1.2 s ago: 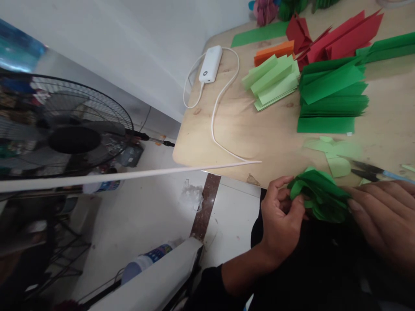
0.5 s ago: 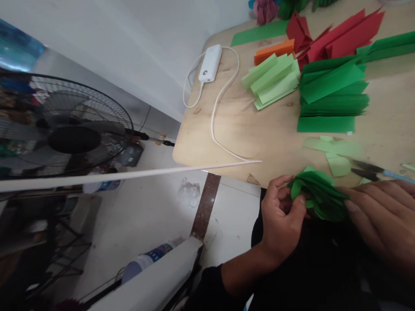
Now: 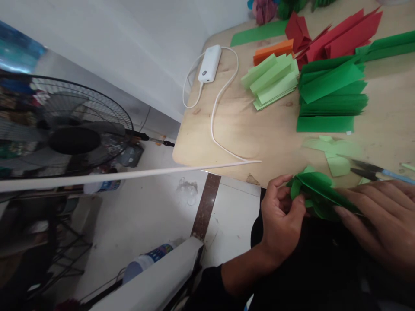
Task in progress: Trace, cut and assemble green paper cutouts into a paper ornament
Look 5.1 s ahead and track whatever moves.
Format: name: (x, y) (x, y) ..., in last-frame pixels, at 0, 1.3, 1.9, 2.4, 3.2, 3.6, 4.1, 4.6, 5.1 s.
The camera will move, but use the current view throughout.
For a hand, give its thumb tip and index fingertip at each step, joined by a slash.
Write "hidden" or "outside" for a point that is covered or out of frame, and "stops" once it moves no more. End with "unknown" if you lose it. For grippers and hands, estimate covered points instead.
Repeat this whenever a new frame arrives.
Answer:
green layered paper ornament: (320, 195) (317, 195) (317, 191) (318, 177) (318, 181) (324, 184) stops
left hand: (304, 194)/(293, 179) (306, 196)/(295, 179) (300, 189)/(289, 170) (298, 177)/(318, 154) (306, 175)/(309, 177) (307, 176)/(309, 176) (307, 176)/(311, 174) (305, 177)/(311, 173) (303, 179)/(311, 173)
right hand: (340, 210)/(336, 196) (343, 203)/(342, 206) (343, 193)/(342, 193) (351, 180)/(342, 183) (341, 188)/(334, 182) (352, 195)/(348, 177) (357, 193)/(355, 188) (357, 194)/(355, 191) (361, 198)/(358, 192)

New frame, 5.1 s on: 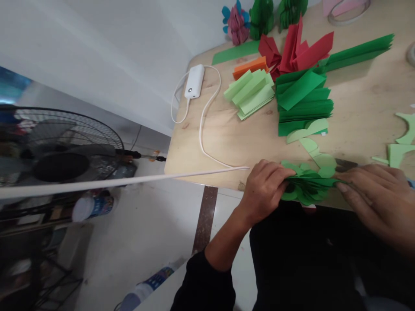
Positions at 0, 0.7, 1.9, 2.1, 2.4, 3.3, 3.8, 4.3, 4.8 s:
left hand: (287, 180)/(294, 175) (283, 182)/(296, 173) (284, 183)/(296, 173) (284, 183)/(297, 173) (284, 183)/(298, 173) (285, 184)/(298, 174) (284, 185)/(293, 184) stops
right hand: (340, 192)/(338, 187) (343, 203)/(335, 198) (341, 205)/(334, 199) (340, 201)/(334, 195) (342, 200)/(333, 191) (341, 199)/(331, 191) (342, 197)/(332, 189) (337, 203)/(328, 189) (318, 196)/(313, 175)

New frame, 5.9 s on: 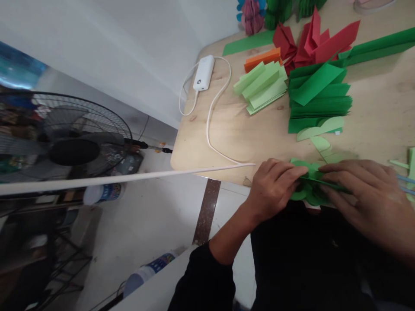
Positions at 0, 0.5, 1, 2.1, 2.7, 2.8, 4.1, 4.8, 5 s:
green layered paper ornament: (312, 183) (310, 183) (309, 183) (306, 184) (308, 183) (308, 182) (302, 184) (308, 184) (309, 182)
left hand: (301, 181)/(307, 171) (295, 181)/(295, 163) (290, 179)/(293, 169) (289, 170)/(291, 170) (289, 175)/(293, 168) (290, 175)/(293, 168) (287, 165)/(291, 165) (294, 177)/(297, 177) (295, 182)/(300, 181)
right hand: (325, 189)/(322, 181) (324, 189)/(321, 179) (325, 190)/(323, 181) (324, 191)/(319, 179) (322, 191)/(317, 179) (322, 191)/(318, 180) (317, 192)/(315, 189) (328, 200)/(330, 194) (328, 203)/(331, 194)

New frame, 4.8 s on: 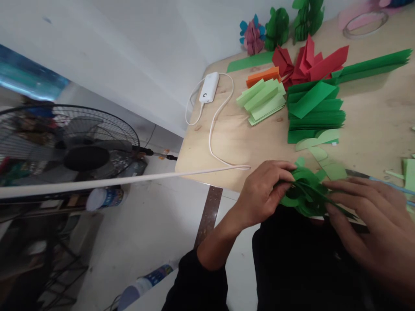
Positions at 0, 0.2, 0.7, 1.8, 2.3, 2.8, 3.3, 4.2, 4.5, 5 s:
left hand: (292, 185)/(295, 185) (293, 190)/(297, 189) (295, 197)/(299, 195) (289, 184)/(295, 182) (291, 182)/(296, 176) (290, 182)/(295, 175) (291, 179)/(294, 172) (300, 173)/(297, 171) stops
right hand: (326, 208)/(327, 202) (326, 210)/(328, 202) (327, 210)/(323, 201) (318, 204)/(315, 195) (318, 201)/(314, 193) (316, 201)/(313, 192) (316, 197)/(314, 193) (322, 192)/(314, 189) (331, 193)/(326, 195) (336, 204)/(333, 206)

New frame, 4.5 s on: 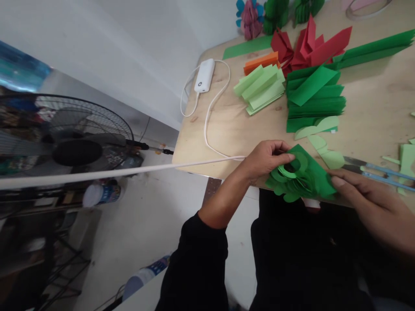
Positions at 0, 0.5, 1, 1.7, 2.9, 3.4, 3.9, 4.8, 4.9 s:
left hand: (298, 158)/(294, 158) (299, 157)/(294, 157) (299, 158)/(293, 157) (294, 159)/(291, 156) (293, 170)/(293, 157) (293, 169)/(290, 159) stops
right hand: (330, 179)/(324, 183) (334, 189)/(331, 193) (328, 189)/(330, 194) (327, 188)/(331, 198) (326, 193)/(324, 194) (323, 193)/(324, 198) (322, 190)/(322, 194) (324, 194)/(324, 198) (325, 195)/(325, 199)

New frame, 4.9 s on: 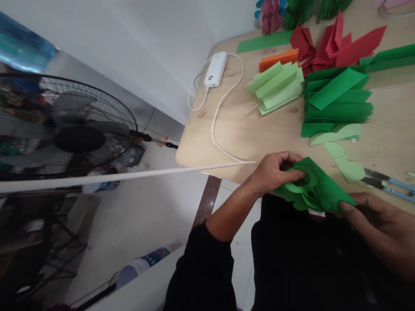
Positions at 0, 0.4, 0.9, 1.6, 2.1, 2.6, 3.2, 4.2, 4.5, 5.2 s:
left hand: (314, 177)/(304, 169) (315, 177)/(303, 170) (313, 182)/(303, 178) (312, 197)/(309, 199) (310, 197)/(311, 199) (310, 196)/(312, 197) (319, 180)/(313, 177) (317, 160)/(318, 159) (305, 170)/(299, 152) (311, 184)/(301, 159)
right hand: (343, 209)/(341, 212) (341, 215)/(336, 202) (331, 211)/(331, 184) (333, 215)/(335, 201) (336, 219)/(331, 202) (341, 213)/(336, 202) (344, 202)/(339, 186) (331, 186)/(332, 190) (331, 184)/(329, 188) (334, 188)/(328, 186)

